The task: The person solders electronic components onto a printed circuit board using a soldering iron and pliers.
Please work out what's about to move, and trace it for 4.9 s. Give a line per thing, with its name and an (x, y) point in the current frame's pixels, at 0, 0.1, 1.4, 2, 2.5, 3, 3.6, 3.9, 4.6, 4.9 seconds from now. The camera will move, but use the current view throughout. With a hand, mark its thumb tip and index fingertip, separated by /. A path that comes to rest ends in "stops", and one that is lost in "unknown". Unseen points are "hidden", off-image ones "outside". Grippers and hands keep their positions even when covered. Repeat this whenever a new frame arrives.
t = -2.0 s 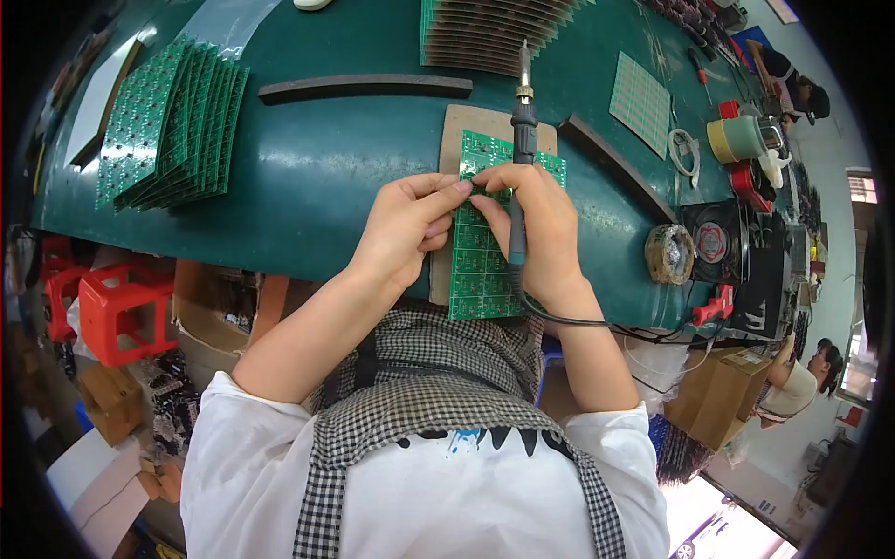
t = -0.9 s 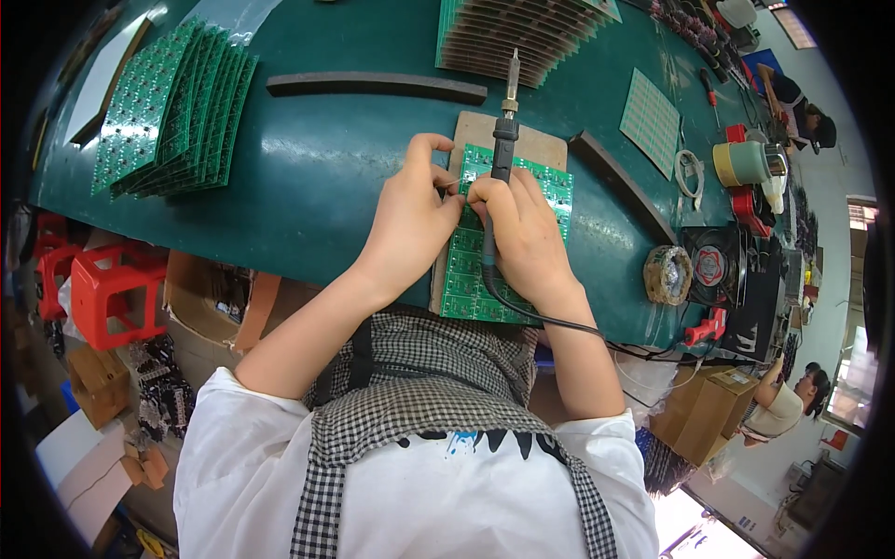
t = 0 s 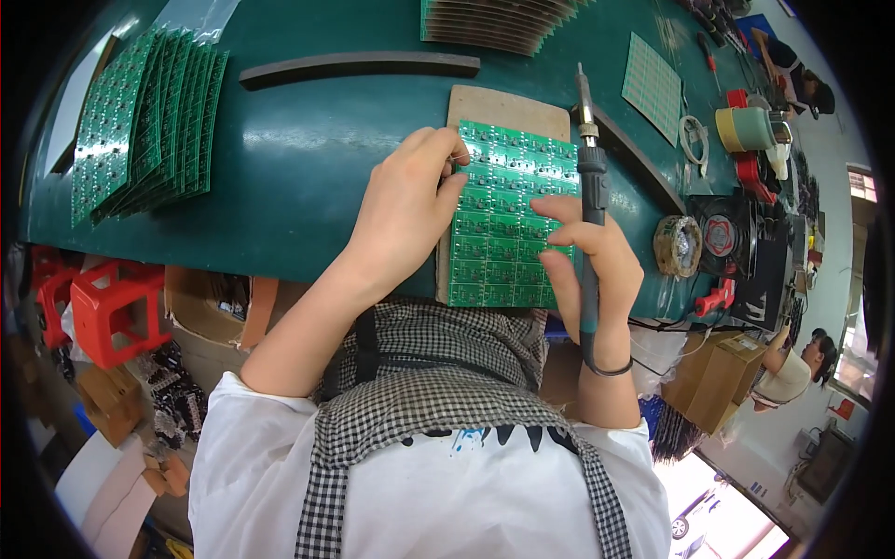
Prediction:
soldering iron: (592, 198) (578, 197) (524, 186) (573, 247) (554, 265) (551, 262) (556, 271) stops
left hand: (462, 177)/(460, 158) (459, 178)/(460, 160) (450, 181)/(445, 172) (448, 179)/(446, 170) (453, 181)/(451, 169) (454, 183)/(452, 173) (454, 186)/(450, 176) (454, 183)/(450, 173) (458, 186)/(456, 176) (457, 184)/(451, 171)
right hand: (529, 247)/(551, 234) (523, 245)/(542, 232) (492, 244)/(499, 214) (597, 314)/(584, 241) (556, 269)/(556, 253) (566, 264)/(551, 248) (559, 277)/(557, 258) (545, 268)/(545, 249) stops

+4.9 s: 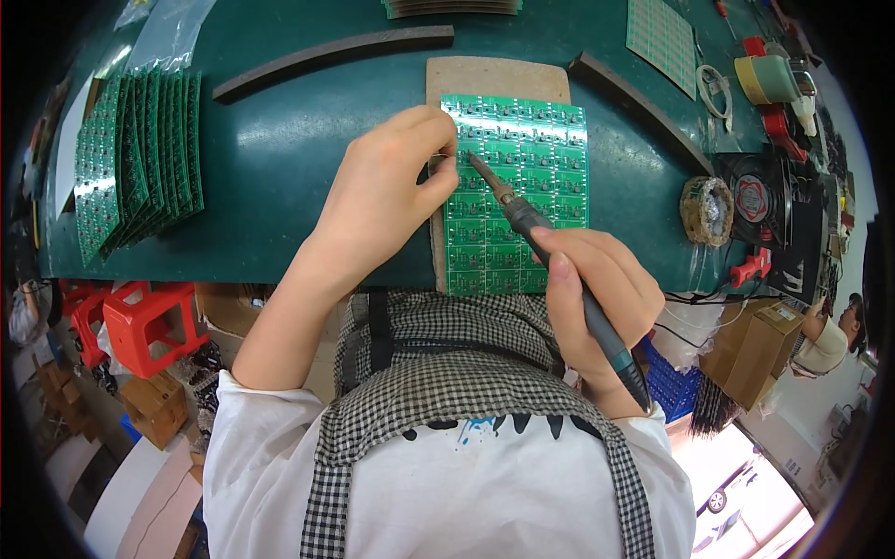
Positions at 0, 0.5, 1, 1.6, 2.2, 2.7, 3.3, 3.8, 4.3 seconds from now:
green circuit board panel: (515, 196) (515, 196) (515, 196) (515, 196) (515, 196) (515, 196) (517, 190) (543, 189) (537, 301)
soldering iron: (551, 256) (631, 262) (704, 295) (556, 242) (715, 281) (665, 228) (651, 229) (691, 259) (713, 279)
thin solder wire: (447, 155) (452, 150) (436, 149) (447, 157) (426, 156) (404, 235) (429, 245) (416, 259) hidden
left hand: (447, 164)/(438, 151) (456, 161)/(452, 147) (445, 160)/(443, 143) (446, 164)/(445, 152) (429, 162)/(428, 150) (425, 199)/(420, 190) (439, 221)/(430, 201) (444, 236)/(434, 213) (425, 249)/(423, 239)
right hand: (550, 256)/(546, 231) (632, 270)/(638, 242) (688, 323)/(701, 299) (570, 253)/(567, 227) (693, 306)/(705, 277) (623, 229)/(631, 211) (596, 229)/(620, 215) (620, 258)/(665, 244) (624, 282)/(683, 288)

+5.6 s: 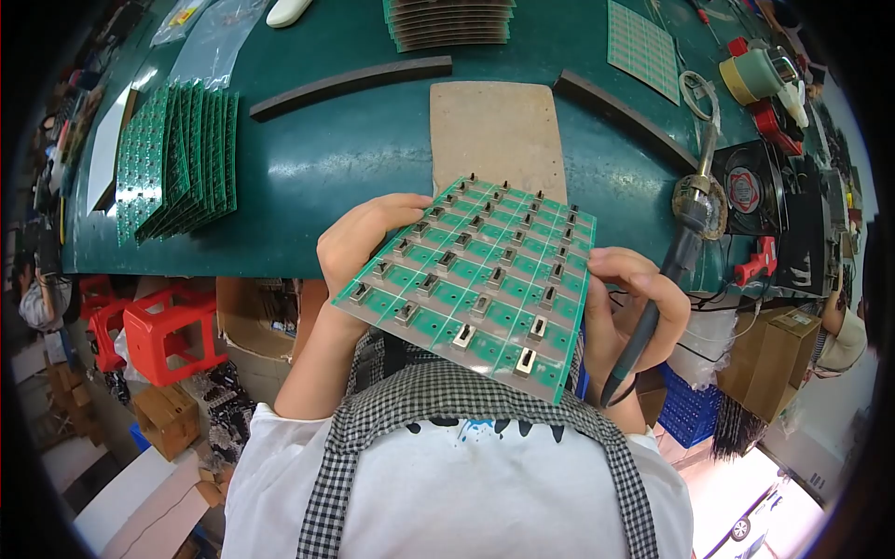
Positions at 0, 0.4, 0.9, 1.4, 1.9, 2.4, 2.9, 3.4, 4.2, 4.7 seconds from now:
green circuit board panel: (482, 277) (477, 277) (464, 269) (461, 265) (458, 249) (446, 234) (464, 228) (468, 222) (501, 236) (535, 308)
soldering iron: (675, 261) (671, 260) (667, 252) (656, 248) (639, 225) (632, 206) (638, 205) (641, 210) (616, 249) (661, 227)
thin solder wire: hidden hidden hidden hidden hidden hidden hidden hidden (452, 303) (402, 348)
left hand: (430, 246)/(415, 217) (429, 244)/(413, 213) (421, 235)/(410, 205) (416, 230)/(403, 203) (399, 216)/(394, 193) (395, 206)/(391, 187) (393, 207)/(385, 180) (397, 199)/(391, 179) (437, 248)/(460, 239) (429, 280)/(417, 287)
right hand: (582, 277)/(633, 273) (574, 280)/(622, 277) (559, 279)/(609, 276) (559, 269)/(601, 264) (557, 249)/(594, 231) (545, 236)/(580, 214) (557, 226)/(589, 204) (565, 224)/(600, 204) (553, 308)/(561, 290) (619, 270)/(626, 241)

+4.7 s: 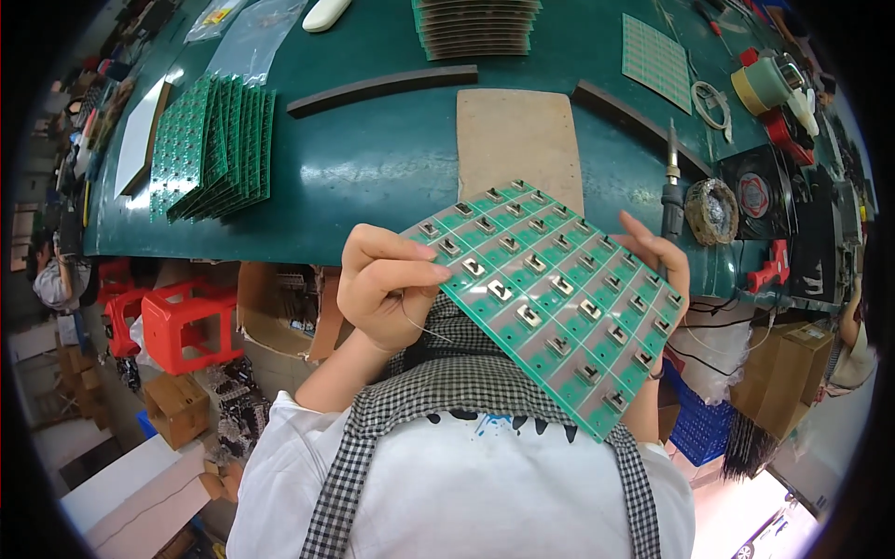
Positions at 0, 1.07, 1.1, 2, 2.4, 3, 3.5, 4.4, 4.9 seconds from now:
green circuit board panel: (550, 293) (521, 264) (519, 265) (462, 253) (460, 255) (455, 257) (456, 262) (501, 210) (518, 197)
soldering iron: (671, 224) (663, 250) (662, 250) (635, 245) (632, 250) (635, 251) (633, 262) (717, 245) (605, 178)
thin solder wire: (422, 327) hidden hidden hidden hidden hidden hidden (426, 238) hidden
left hand: (451, 265)/(440, 268) (436, 211)/(439, 202) (435, 210)/(439, 200) (436, 212)/(428, 182) (437, 211)/(426, 182) (433, 211)/(432, 182) (427, 212)/(423, 178) (445, 219)/(443, 204) (463, 235)/(443, 218)
right hand: (631, 266)/(638, 238) (601, 275)/(614, 271) (597, 275)/(611, 272) (548, 276)/(574, 273) (549, 280)/(578, 274) (544, 289)/(570, 282) (539, 294)/(580, 296) (620, 245)/(650, 248) (577, 189)/(586, 181)

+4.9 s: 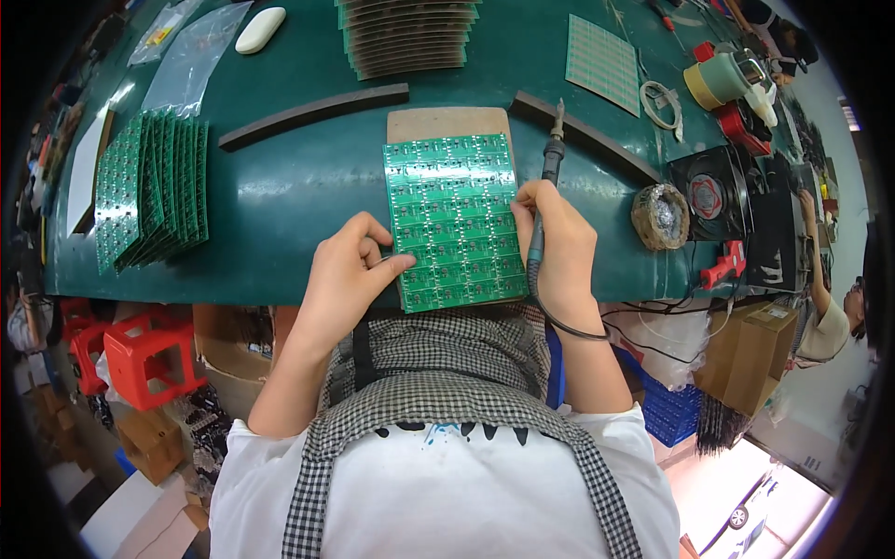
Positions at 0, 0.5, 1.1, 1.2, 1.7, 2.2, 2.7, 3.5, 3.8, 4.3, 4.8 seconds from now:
soldering iron: (547, 196) (595, 212) (589, 208) (588, 206) (579, 201) (593, 222) (584, 229) (583, 229) (581, 229) (592, 248) (585, 258)
thin solder wire: hidden hidden (482, 147) (479, 146) (479, 145) (479, 154) (482, 165) (482, 164) (486, 167) (484, 187) (492, 191)
left hand: (403, 263)/(382, 246) (348, 155)/(350, 154) (480, 156)/(475, 149) (482, 153)/(471, 149) (481, 153)/(471, 148) (480, 159)/(473, 151) (483, 173)/(476, 166) (481, 172)/(475, 166) (484, 174)/(480, 167) (483, 194)/(481, 182) (486, 192)/(485, 183)
right hand: (518, 208)/(526, 200) (600, 242)/(583, 198) (592, 195)/(584, 185) (590, 189)/(581, 182) (581, 190)/(573, 181) (595, 212)/(592, 200) (584, 214)/(576, 206) (576, 218)/(577, 203) (574, 220)/(575, 207) (584, 240)/(583, 225) (581, 253)/(580, 238)

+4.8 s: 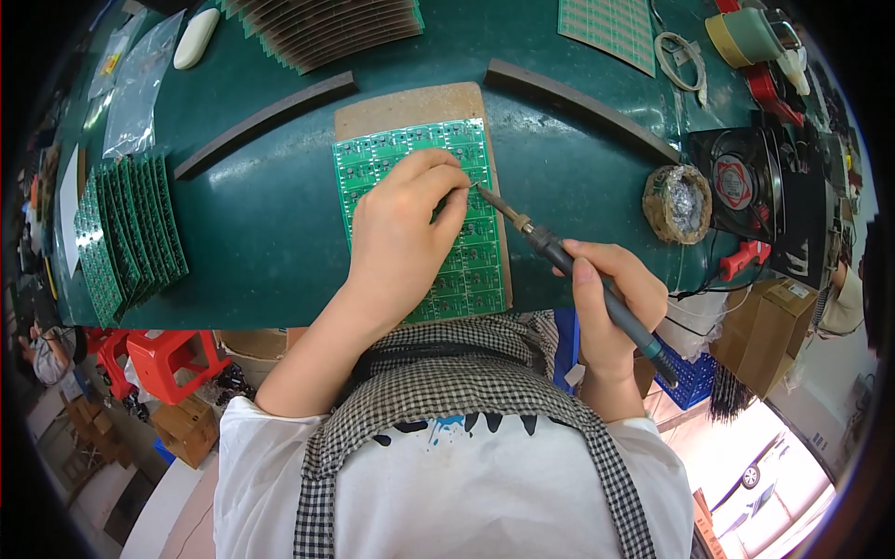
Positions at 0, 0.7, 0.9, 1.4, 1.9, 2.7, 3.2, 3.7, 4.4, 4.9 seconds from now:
soldering iron: (578, 271) (581, 278) (587, 294) (577, 295) (582, 310) (582, 332) (628, 338) (612, 349) (570, 359) (580, 372)
thin solder wire: (467, 187) (465, 196) (456, 214) (473, 210) (466, 232) (469, 252) (471, 260) (467, 280) (486, 275) (482, 286)
left hand: (460, 190)/(458, 179) (459, 202)/(455, 192) (459, 218)/(452, 210) (461, 219)/(460, 208) (461, 235)/(460, 226) (465, 258)/(462, 251) (472, 261)/(469, 253) (468, 286)/(464, 278) (470, 279)/(472, 271) (473, 298)/(470, 287)
right hand: (573, 264)/(572, 247) (575, 271)/(577, 254) (584, 288)/(585, 270) (570, 289)/(571, 272) (576, 303)/(578, 286) (575, 326)/(577, 313) (635, 343)/(637, 324) (618, 371)/(626, 342) (575, 359)/(574, 340) (587, 372)/(586, 355)

